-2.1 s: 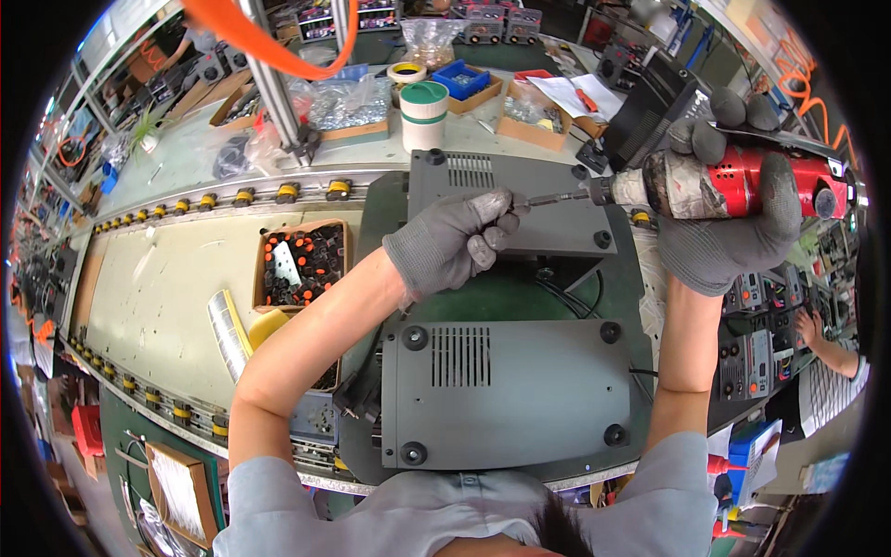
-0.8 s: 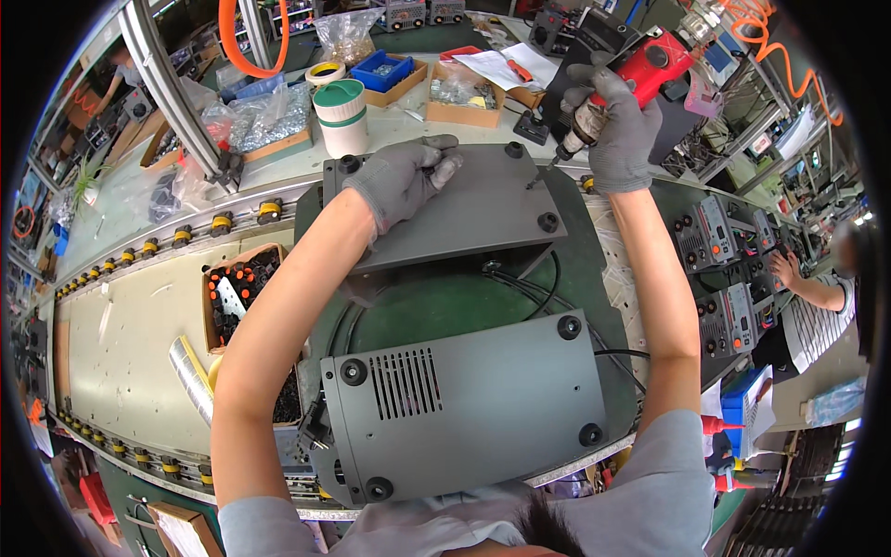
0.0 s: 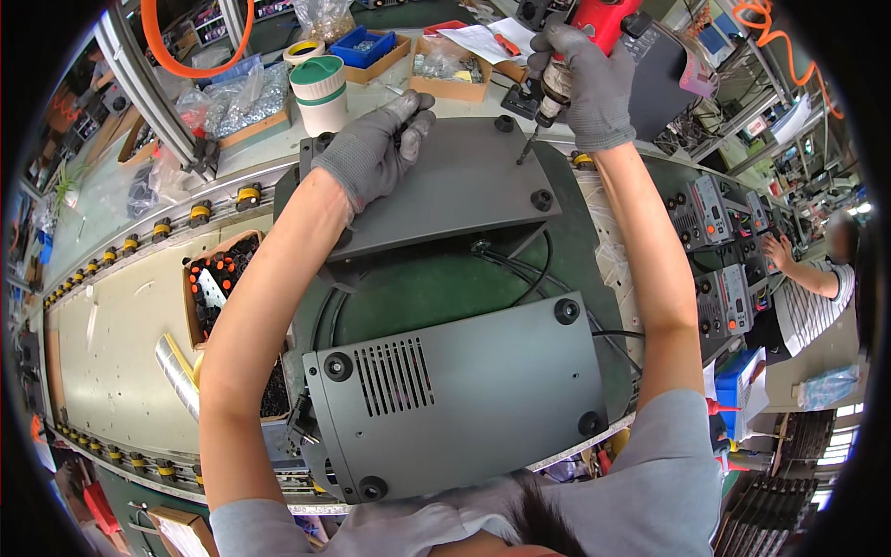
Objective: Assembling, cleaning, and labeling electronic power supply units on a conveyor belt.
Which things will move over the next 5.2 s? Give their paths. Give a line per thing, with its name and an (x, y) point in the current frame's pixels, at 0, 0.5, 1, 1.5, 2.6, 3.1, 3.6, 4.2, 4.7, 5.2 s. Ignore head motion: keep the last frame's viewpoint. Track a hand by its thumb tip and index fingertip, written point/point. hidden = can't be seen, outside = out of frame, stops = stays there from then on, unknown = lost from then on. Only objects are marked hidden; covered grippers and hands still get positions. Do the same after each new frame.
red pneumatic screwdriver: (579, 45) (603, 31) outside outside outside (330, 13) (283, 41) (283, 46) outside outside
left hand: (410, 96)/(429, 106) (407, 93)/(422, 105) (329, 134)/(362, 179) (289, 147)/(326, 184) (258, 199)/(284, 196) (270, 244)/(283, 223) (256, 248)/(275, 234) (250, 268)/(274, 252) (263, 385)/(307, 392) (278, 421)/(321, 409)
right hand: (556, 31)/(552, 27) (583, 11)/(569, 0) unknown

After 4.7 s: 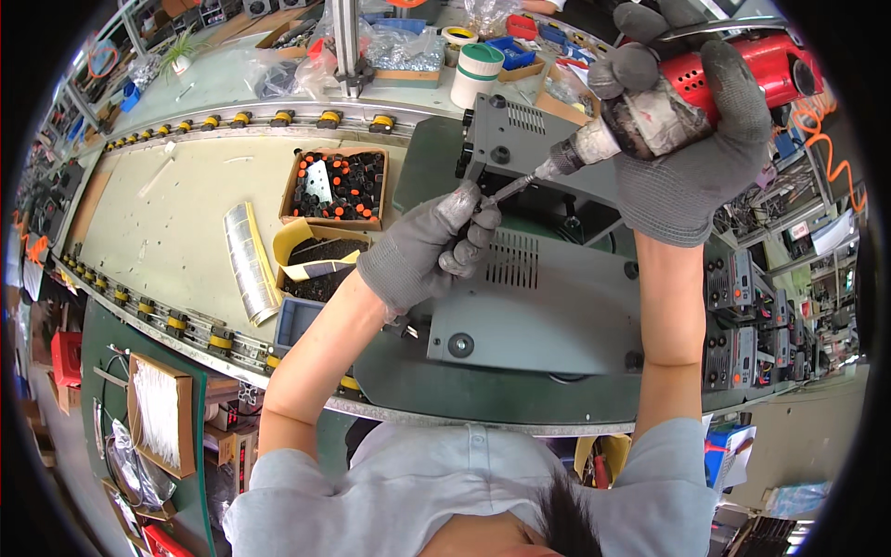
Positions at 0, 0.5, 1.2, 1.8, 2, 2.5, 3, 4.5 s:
red pneumatic screwdriver: (689, 97) (673, 184) (584, 179) (579, 225) (565, 221) (548, 197) (674, 302) (756, 291)
left hand: (464, 188)/(480, 215) (439, 231)/(462, 248) (354, 278)/(372, 259) (332, 285)/(352, 282) (327, 288)/(346, 286) (348, 307)/(369, 291) (410, 323)/(440, 340) (568, 279)/(583, 270)
right hand: (727, 65)/(668, 16) (715, 171)/(654, 69) (516, 200)/(492, 148) (492, 231)/(498, 161) (491, 224)/(489, 162) (479, 205)/(480, 159) (703, 279)/(673, 171) (738, 277)/(737, 243)

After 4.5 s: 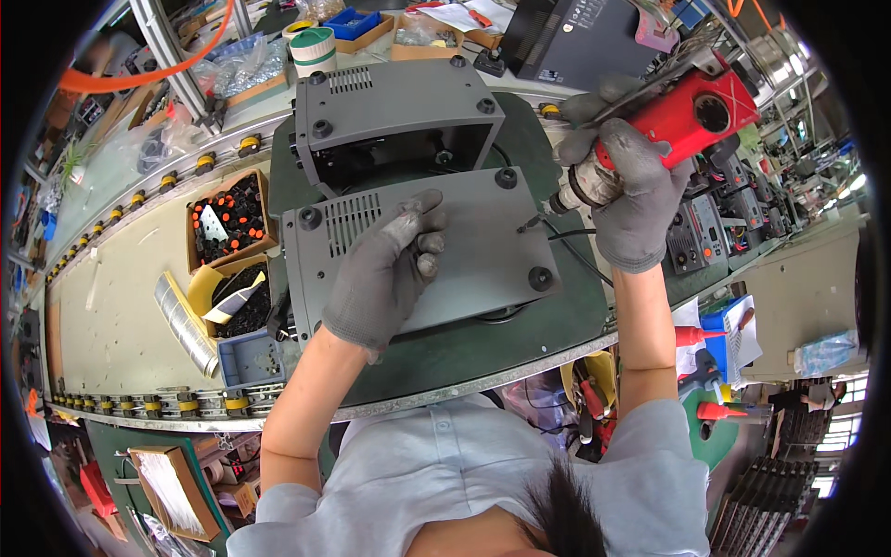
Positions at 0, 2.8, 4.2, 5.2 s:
yellow label backing strip: (216, 290) (237, 290) (546, 348) (491, 403)
silver printed label: hidden hidden (536, 370) (520, 392)
left hand: (409, 219)/(437, 202) (231, 318)/(230, 308) (516, 409)/(528, 374) (499, 404)/(499, 392)

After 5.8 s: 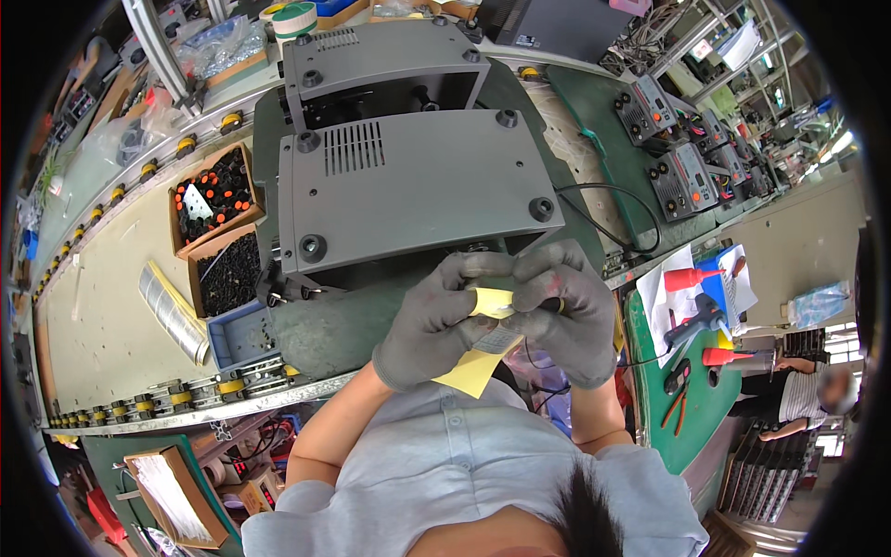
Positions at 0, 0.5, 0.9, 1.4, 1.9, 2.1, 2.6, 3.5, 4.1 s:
yellow label backing strip: (484, 334) (441, 332) (463, 229) (509, 152) (518, 148) (518, 148) (518, 149) (559, 96) (449, 51)
silver printed label: (504, 302) (419, 251) (341, 171) (394, 163) (406, 158) (407, 158) (408, 156) hidden hidden
silver printed label: (496, 338) (442, 295) (402, 203) (461, 158) (473, 156) (473, 155) (472, 155) (453, 129) (431, 100)
left hand: (503, 339)/(506, 314) (428, 299)/(427, 282) (333, 305)/(339, 265) (325, 227)/(323, 193) (327, 230)/(327, 200) (326, 232)/(327, 202) (327, 227)/(326, 197) (468, 237)/(447, 147) (425, 105)/(429, 89)
right hand: (507, 329)/(526, 309) (494, 248)/(536, 169) (393, 147)/(387, 159) (423, 136)/(435, 141) (434, 132)/(445, 138) (435, 134)/(441, 140) (433, 131)/(440, 137) (542, 56)/(532, 76) (502, 54)/(493, 14)

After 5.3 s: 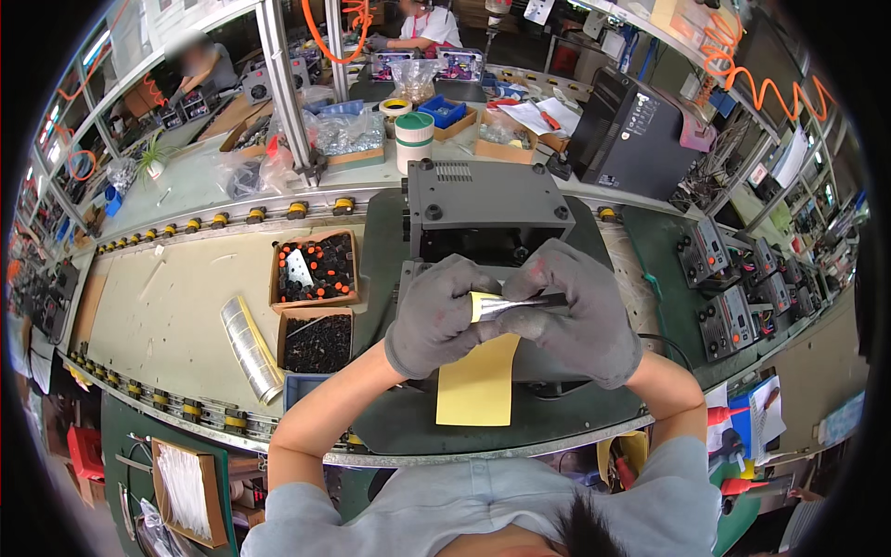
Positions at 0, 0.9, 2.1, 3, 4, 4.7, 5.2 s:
yellow label backing strip: (480, 355) (481, 340) (567, 190) (529, 191) (545, 189) (540, 186) (643, 264)
silver printed label: (515, 302) (506, 272) (521, 139) (478, 179) (492, 187) (484, 188) (492, 180)
left hand: (504, 333)/(493, 307) (497, 310)/(497, 280) (454, 168)/(450, 162) (439, 173)/(445, 159) (441, 176)/(446, 166) (446, 180)/(449, 167) (555, 220)/(552, 210)
right hand: (508, 329)/(523, 295) (493, 302)/(510, 275) (532, 126)/(526, 140) (476, 166)/(472, 163) (498, 174)/(510, 176) (494, 163)/(513, 170) (624, 195)/(634, 187)

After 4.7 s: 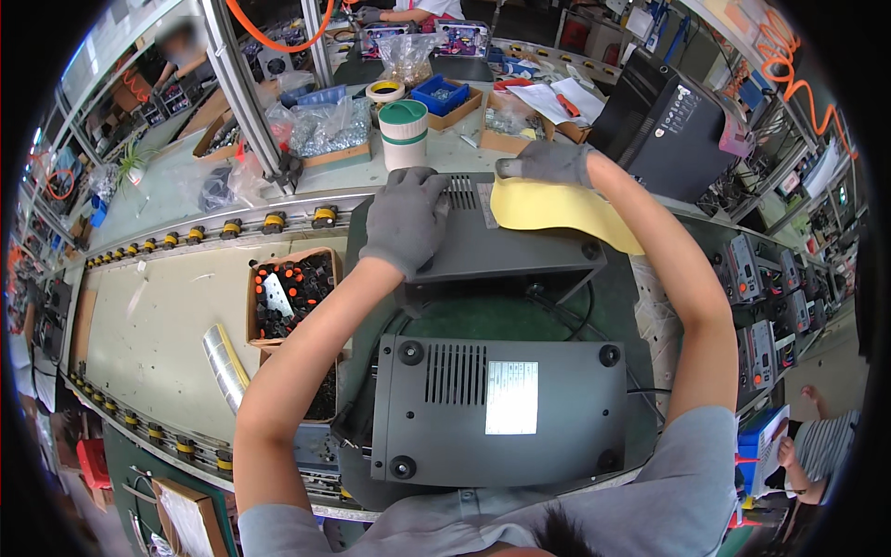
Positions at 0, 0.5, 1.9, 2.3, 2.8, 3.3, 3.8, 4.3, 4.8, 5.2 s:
gray metal power supply unit: (494, 234) (492, 225) (488, 264) (477, 300) (476, 337) stops
gray metal power supply unit: (501, 411) (501, 411) (501, 411) (498, 446) (484, 509) (473, 511) (474, 443) (501, 433) (498, 453) (502, 454)
yellow label backing strip: (564, 209) (673, 293) (661, 344) stops
silver printed label: (512, 397) (512, 397) (512, 397) (513, 443) outside hidden hidden hidden hidden hidden
left hand: (440, 201)/(444, 183) (585, 270)/(579, 244) (383, 265)/(374, 241) (369, 321)/(353, 306) (361, 475)/(392, 454) (343, 511)/(368, 484) (376, 544)/(366, 480) (432, 511)/(430, 496) stops
right hand: (504, 173)/(528, 179) (659, 211)/(670, 200) (614, 266)/(590, 255) (626, 375)/(604, 375) (617, 538)/(607, 522) (604, 500)/(570, 484) (685, 523)/(691, 505) (643, 511)/(645, 484) (581, 507)/(607, 481) (582, 504)/(604, 481)

